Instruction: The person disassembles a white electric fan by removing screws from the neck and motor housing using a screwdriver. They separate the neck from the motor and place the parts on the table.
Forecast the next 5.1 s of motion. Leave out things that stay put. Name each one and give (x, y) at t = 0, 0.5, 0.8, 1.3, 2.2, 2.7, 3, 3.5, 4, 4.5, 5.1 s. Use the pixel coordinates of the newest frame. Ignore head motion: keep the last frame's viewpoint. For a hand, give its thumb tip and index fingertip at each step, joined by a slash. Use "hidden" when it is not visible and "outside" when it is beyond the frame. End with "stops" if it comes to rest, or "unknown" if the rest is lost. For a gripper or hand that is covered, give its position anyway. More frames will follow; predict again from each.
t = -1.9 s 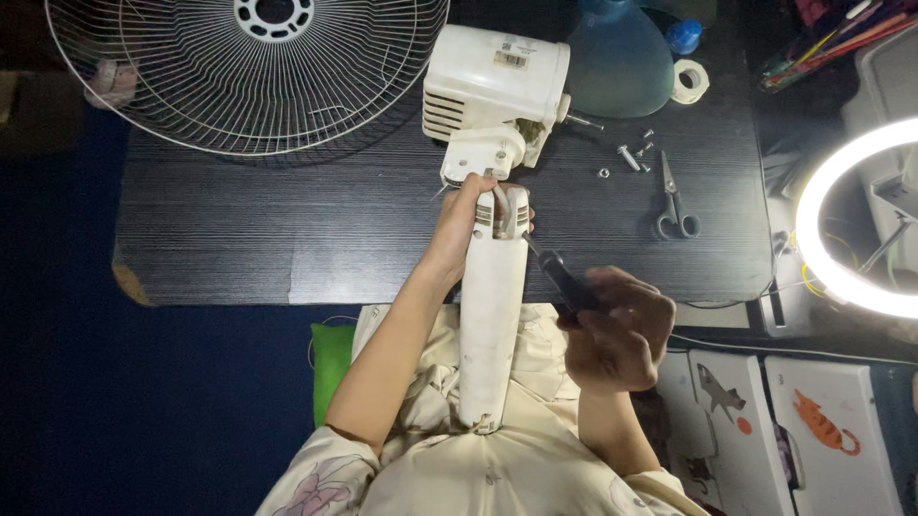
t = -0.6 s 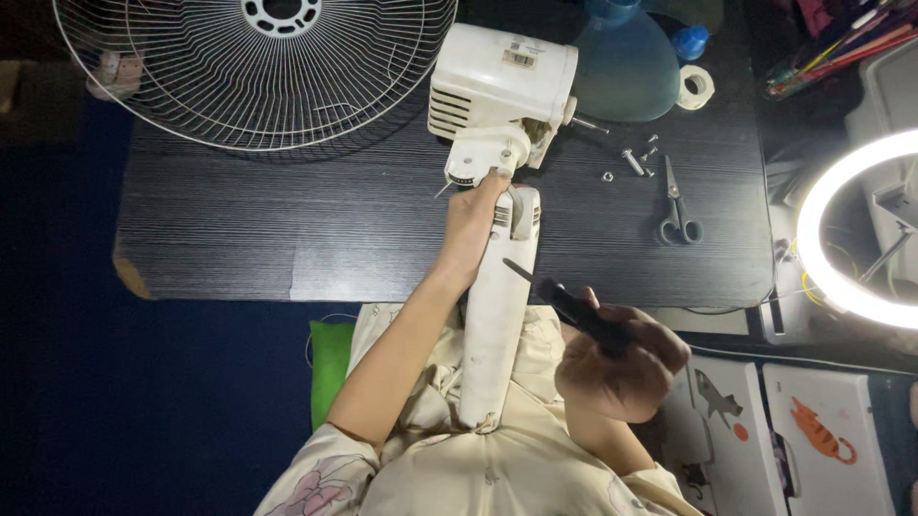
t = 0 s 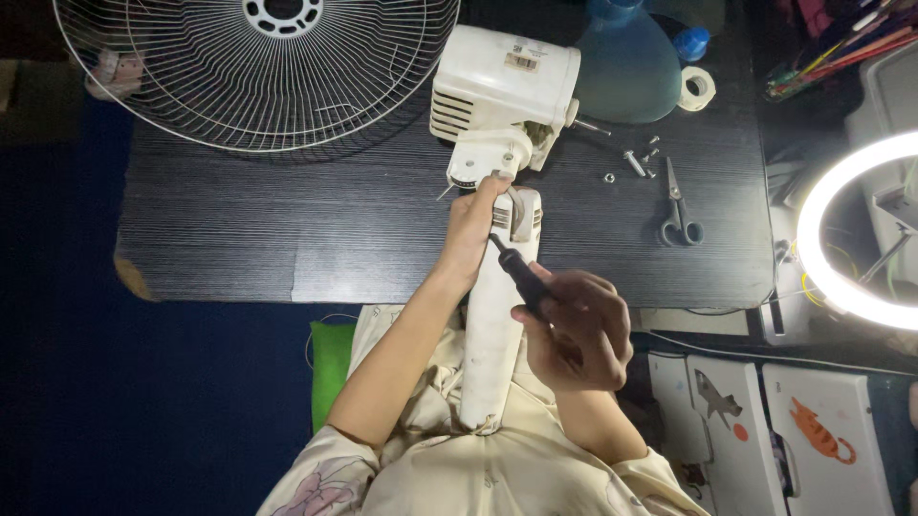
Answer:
black-handled screwdriver: (522, 277) (503, 278) (502, 269) (499, 259) (514, 272) (515, 278) (518, 266) (522, 280) (526, 274) (521, 280) (517, 271)
right hand: (516, 298)/(545, 303) (482, 319)/(509, 296) (508, 318)/(515, 318) (506, 312)/(533, 320) (492, 305)/(521, 297) (502, 323)/(522, 305) (522, 309)/(536, 298) (513, 312)/(531, 312) (548, 303)/(556, 312) (523, 331)/(539, 314) (536, 311)/(540, 310)

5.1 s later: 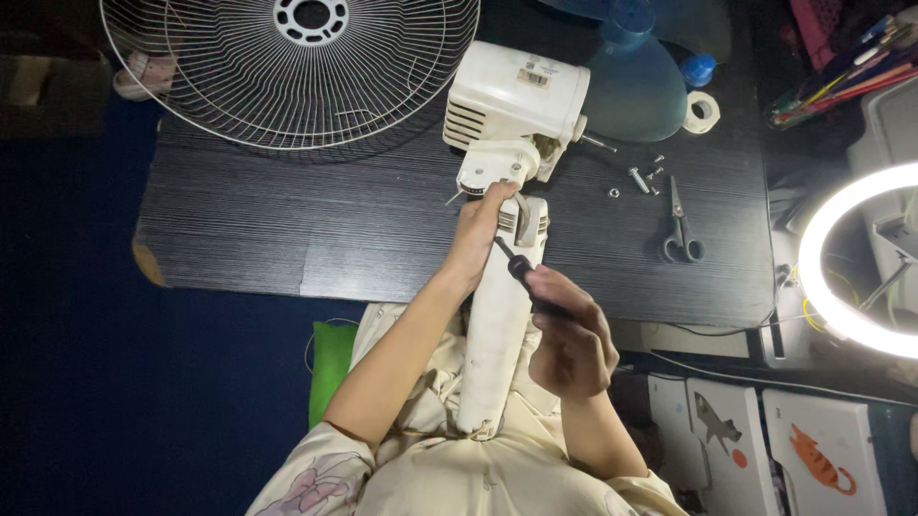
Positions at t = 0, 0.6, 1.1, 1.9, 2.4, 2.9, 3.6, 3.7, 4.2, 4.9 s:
white fan neck with blue control panel: (496, 315) (498, 315) (491, 307) (477, 277) (478, 277) (478, 279) (477, 281) (478, 280) (474, 282) (485, 284)
white fan motor housing: (516, 102) (516, 102) (509, 104) (514, 116) (512, 115) (512, 115) (512, 115) (512, 115) (506, 118) (499, 114)
black-handled screwdriver: (522, 272) (581, 321) (619, 342) (543, 355) (510, 351) (516, 351) (515, 347) (517, 349) (531, 355) (564, 348)
left hand: (508, 184)/(532, 208) (510, 182)/(528, 209) (516, 297)/(508, 260) (494, 246)/(491, 228) (495, 246)/(490, 229) (495, 248)/(492, 231) (498, 253)/(489, 230) (498, 252)/(491, 232) (488, 251)/(480, 233) (510, 256)/(483, 233)
right hand: (539, 312)/(543, 311) (625, 357)/(640, 341) (661, 379)/(694, 346) (560, 378)/(586, 378) (512, 382)/(514, 383) (505, 387)/(518, 387) (520, 407)/(535, 412) (517, 406)/(529, 404) (524, 402)/(540, 365) (575, 375)/(565, 334)

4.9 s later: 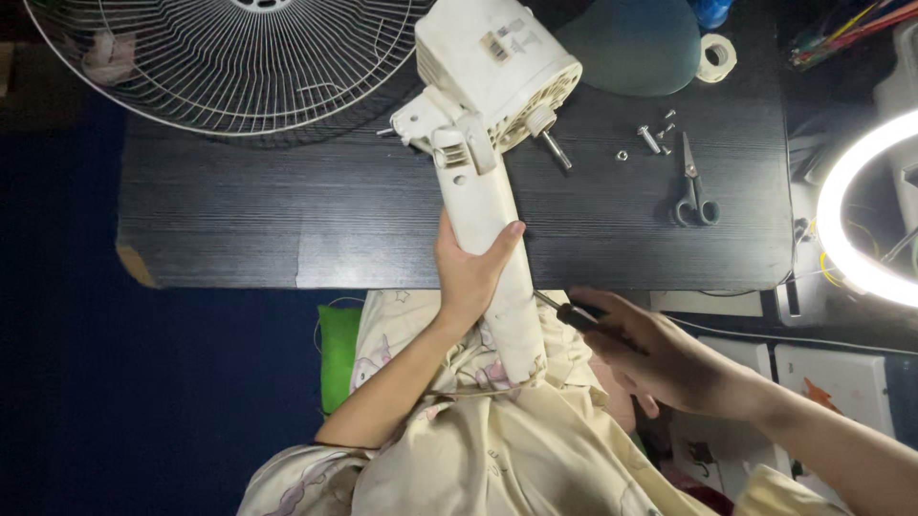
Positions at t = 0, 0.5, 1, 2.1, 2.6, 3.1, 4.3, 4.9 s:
white fan neck with blue control panel: (492, 257) (492, 259) (498, 286) (486, 283) (484, 282) (484, 280) (484, 257) (485, 259)
white fan motor housing: (498, 64) (497, 76) (495, 82) (492, 98) stops
black-handled screwdriver: (579, 318) (588, 311) (574, 350) (570, 345) (576, 347) (577, 345) (541, 349) (533, 338)
left hand: (517, 225)/(487, 201) (517, 226)/(487, 204) (521, 261)/(493, 235) (511, 265)/(483, 236) (507, 264)/(481, 239) (504, 263)/(479, 238) (495, 223)/(477, 210) (502, 228)/(482, 211)
right hand: (592, 346)/(580, 303) (586, 335)/(579, 301) (596, 370)/(568, 338) (578, 367)/(565, 317) (578, 371)/(573, 318) (582, 370)/(580, 328) (551, 383)/(554, 356) (541, 365)/(541, 339)

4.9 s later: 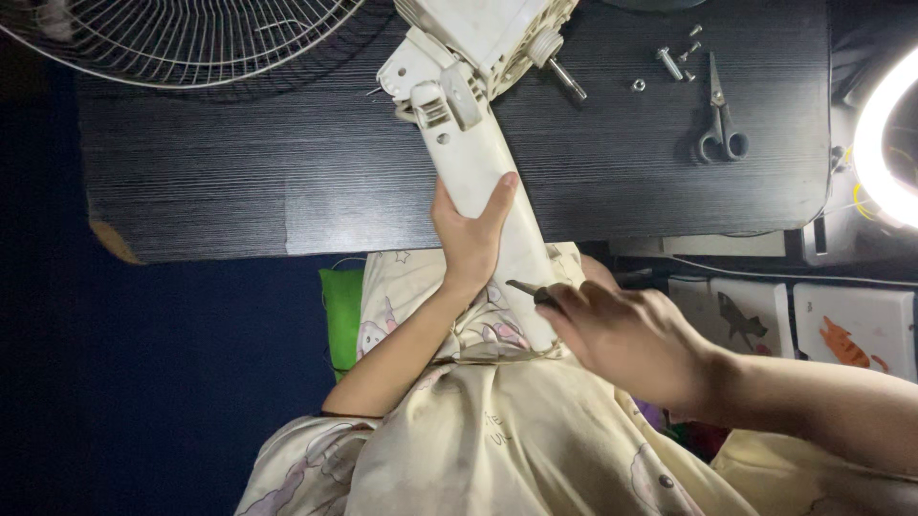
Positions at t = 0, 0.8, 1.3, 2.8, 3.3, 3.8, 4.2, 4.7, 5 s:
white fan neck with blue control panel: (492, 212) (497, 220) (492, 221) (492, 206) (492, 199) (491, 161) (489, 142) (478, 90) (472, 104)
white fan motor housing: (485, 24) (485, 24) (485, 24) (485, 24) outside outside outside outside outside
black-handled screwdriver: (546, 297) (554, 297) (568, 298) (567, 287) (580, 292) (551, 223) (551, 200) (550, 107) (543, 124)
left hand: (510, 177)/(486, 158) (522, 182)/(487, 162) (515, 181)/(489, 164) (514, 161)/(490, 147) (506, 142)/(482, 132) (497, 88)/(481, 76) (488, 60)/(469, 49) outside (471, 13)/(451, 10)
right hand: (555, 324)/(555, 297) (599, 329)/(542, 293) (539, 311)/(541, 271) (596, 321)/(554, 269) (563, 307)/(553, 265) (560, 254)/(559, 222) (584, 241)/(539, 171) (567, 146)/(519, 99) (573, 143)/(553, 100)

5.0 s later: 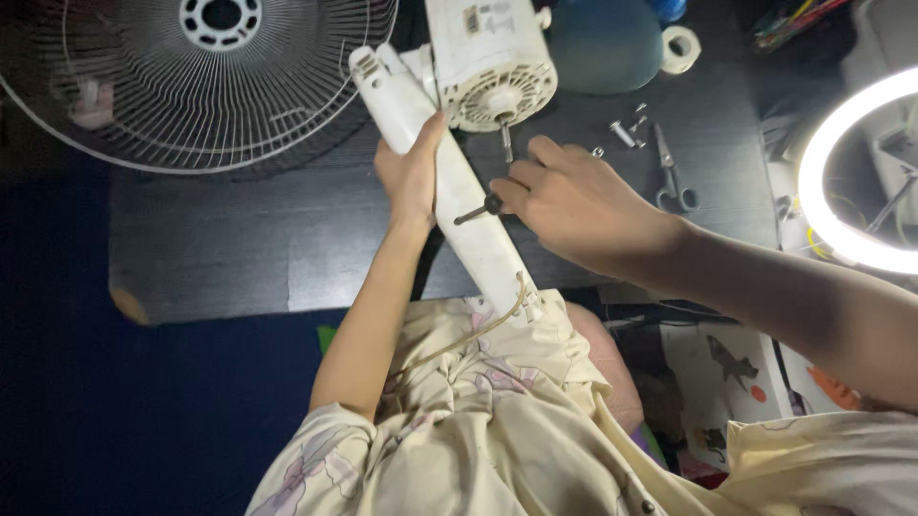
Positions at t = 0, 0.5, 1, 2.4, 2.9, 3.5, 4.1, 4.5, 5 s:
white fan neck with blue control panel: (443, 185) (435, 204) (431, 213) (436, 223) (433, 228) (439, 224) (444, 215) (409, 223) (363, 225)
white fan motor housing: (489, 50) (490, 72) (481, 77) (480, 80) (465, 83) stops
black-handled screwdriver: (495, 204) (492, 228) (506, 316) (479, 265) (522, 268) (518, 303) (532, 290) (549, 275) (521, 267)
left hand: (436, 116)/(422, 112) (430, 132)/(410, 132) (403, 152)/(410, 153) (396, 169)/(420, 158) (394, 174)/(415, 168) (429, 165)/(401, 163) (384, 186)/(412, 181) (409, 195)/(405, 184) (329, 210)/(377, 178)
right hand: (521, 217)/(501, 184) (529, 221)/(514, 203) (476, 335)/(510, 300) (500, 286)/(474, 266) (542, 269)/(529, 258) (481, 343)/(505, 284) (500, 326)/(508, 288) (515, 294)/(542, 274) (508, 266)/(519, 263)

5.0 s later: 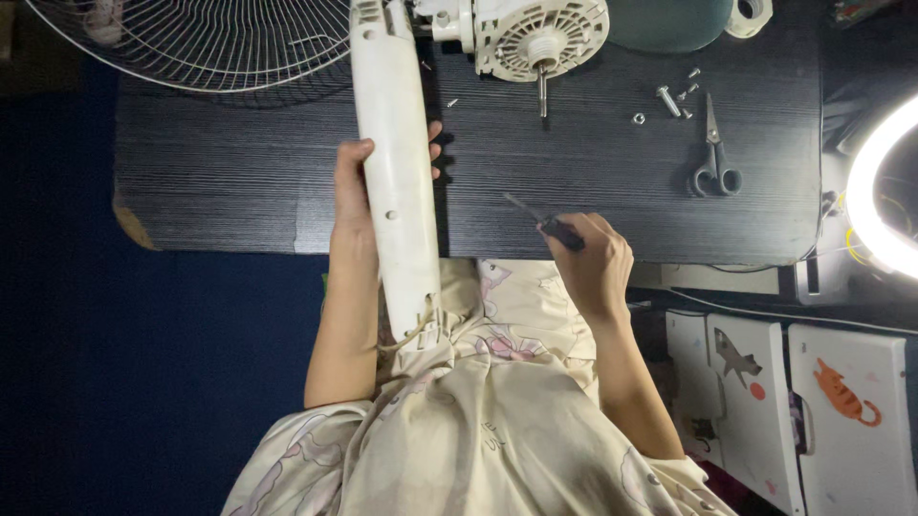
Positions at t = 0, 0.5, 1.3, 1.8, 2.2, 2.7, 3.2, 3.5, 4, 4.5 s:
white fan neck with blue control panel: (399, 165) (357, 164) (385, 167) (390, 166) (391, 169) (407, 176) (419, 169) (432, 170) (427, 184) (452, 185)
white fan motor housing: (541, 29) (541, 29) (541, 29) (541, 29) (541, 29) outside outside outside outside outside
black-handled screwdriver: (558, 231) (529, 187) (470, 96) (455, 80) (439, 50) (486, 143) (659, 71) (658, 66) (687, 100) (677, 115)
left hand: (366, 143)/(418, 115) (308, 123)/(381, 103) (338, 121)/(407, 106) (344, 114)/(412, 103) (347, 117)/(413, 103) (375, 128)/(426, 132) (411, 124)/(426, 102) (427, 169)/(453, 105) (435, 165)/(444, 183) (436, 167)/(456, 182)
right hand: (545, 228)/(557, 226) (526, 192)/(532, 177) (479, 103)/(470, 79) (462, 94)/(456, 71) (439, 62)/(433, 40) (507, 161)/(499, 139) (667, 79)/(670, 55) (663, 76)/(669, 43) (684, 104)/(697, 83) (675, 115)/(685, 96)

